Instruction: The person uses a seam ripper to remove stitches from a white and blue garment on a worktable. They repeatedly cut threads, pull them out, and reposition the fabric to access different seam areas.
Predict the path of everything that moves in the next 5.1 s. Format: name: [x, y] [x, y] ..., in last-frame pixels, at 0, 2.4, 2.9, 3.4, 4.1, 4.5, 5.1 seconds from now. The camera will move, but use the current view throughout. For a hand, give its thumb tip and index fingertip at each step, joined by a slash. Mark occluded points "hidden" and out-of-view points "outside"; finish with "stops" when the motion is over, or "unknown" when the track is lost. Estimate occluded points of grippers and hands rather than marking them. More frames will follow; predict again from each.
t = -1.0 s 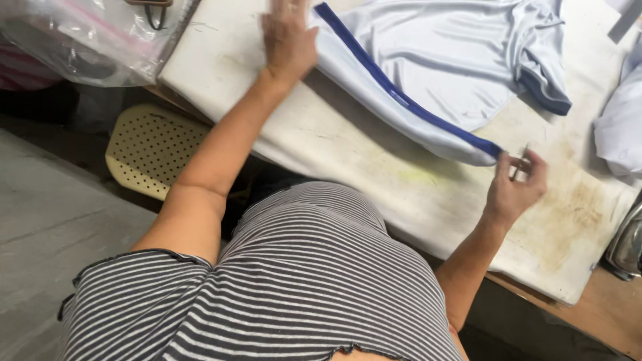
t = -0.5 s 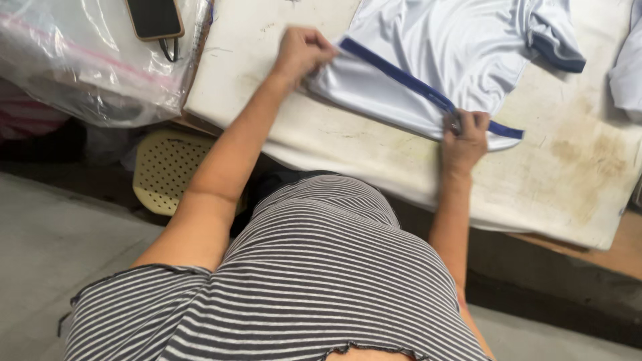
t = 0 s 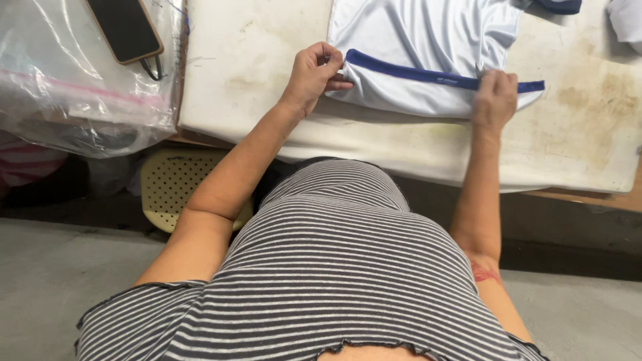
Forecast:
white and blue shirt: [436, 50] outside outside outside outside outside outside
right hand: [478, 67]/[477, 64] [488, 91]/[496, 90] [481, 91]/[490, 96] [483, 94]/[490, 91] [501, 112]/[504, 113] [508, 102]/[517, 100] [434, 76]/[423, 66]

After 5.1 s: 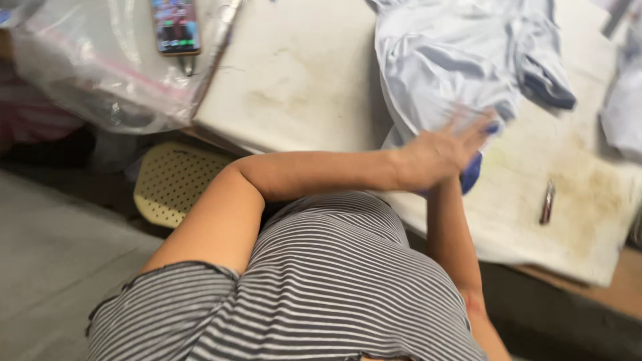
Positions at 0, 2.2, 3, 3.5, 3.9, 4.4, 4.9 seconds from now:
white and blue shirt: [461, 75] [420, 82] [451, 135] [465, 171] [456, 170] [453, 179] [466, 182]
left hand: [448, 164]/[488, 136] outside [494, 190]/[531, 185] [449, 162]/[452, 133] [364, 194]/[352, 176] [465, 131]/[468, 124] [444, 129]/[434, 138]
right hand: [431, 135]/[424, 124] outside [432, 112]/[434, 104] [458, 142]/[461, 132] [470, 141]/[477, 126] [470, 128]/[483, 111] [496, 130]/[507, 108]

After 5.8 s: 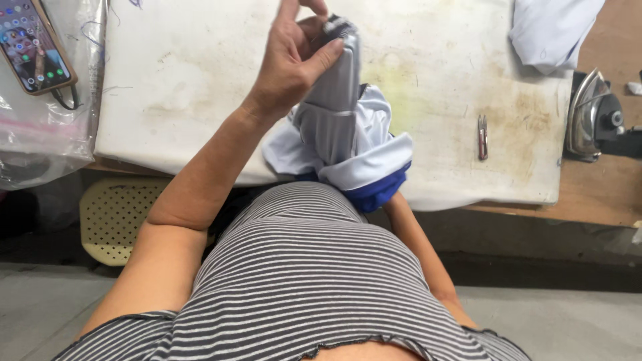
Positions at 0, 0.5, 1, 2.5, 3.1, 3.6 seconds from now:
white and blue shirt: [339, 125] [339, 143] [338, 144] [329, 130] [334, 141] [335, 145]
red-handled thread snips: [483, 137] [483, 137] [483, 137] [420, 108] [390, 114] [377, 110]
left hand: [337, 49]/[323, 22] [321, 107]/[342, 48] [327, 108]/[349, 99] [285, 56]/[277, 58] [358, 102]/[357, 95] [361, 100]/[363, 95]
right hand: [339, 177]/[333, 152] [359, 91]/[362, 82] [433, 77]/[443, 60] [393, 111]/[412, 113] [380, 116]/[389, 113] [372, 105]/[376, 112]

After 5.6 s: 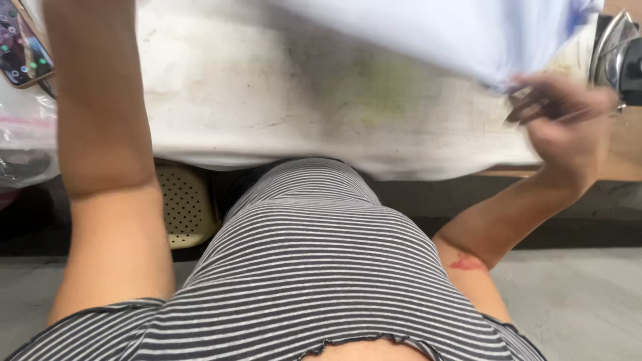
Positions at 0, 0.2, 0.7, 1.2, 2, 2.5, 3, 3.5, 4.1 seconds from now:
white and blue shirt: [451, 30] [360, 44] [357, 62] [355, 65] [352, 73] [349, 77] [350, 82] [354, 84] [358, 82]
red-handled thread snips: hidden hidden hidden hidden [352, 26] [362, 30] [369, 36] [368, 37] [391, 0]
left hand: [244, 20]/outside [233, 88]/[224, 73] [228, 107]/[228, 94] unknown
right hand: [535, 108]/[523, 84] [471, 92]/[460, 85] [448, 102]/[457, 107] [380, 37]/[371, 40] [345, 25]/[354, 29] [352, 28]/[361, 31] [363, 34]/[371, 40] [368, 31]/[373, 41] [371, 2]/[366, 14]

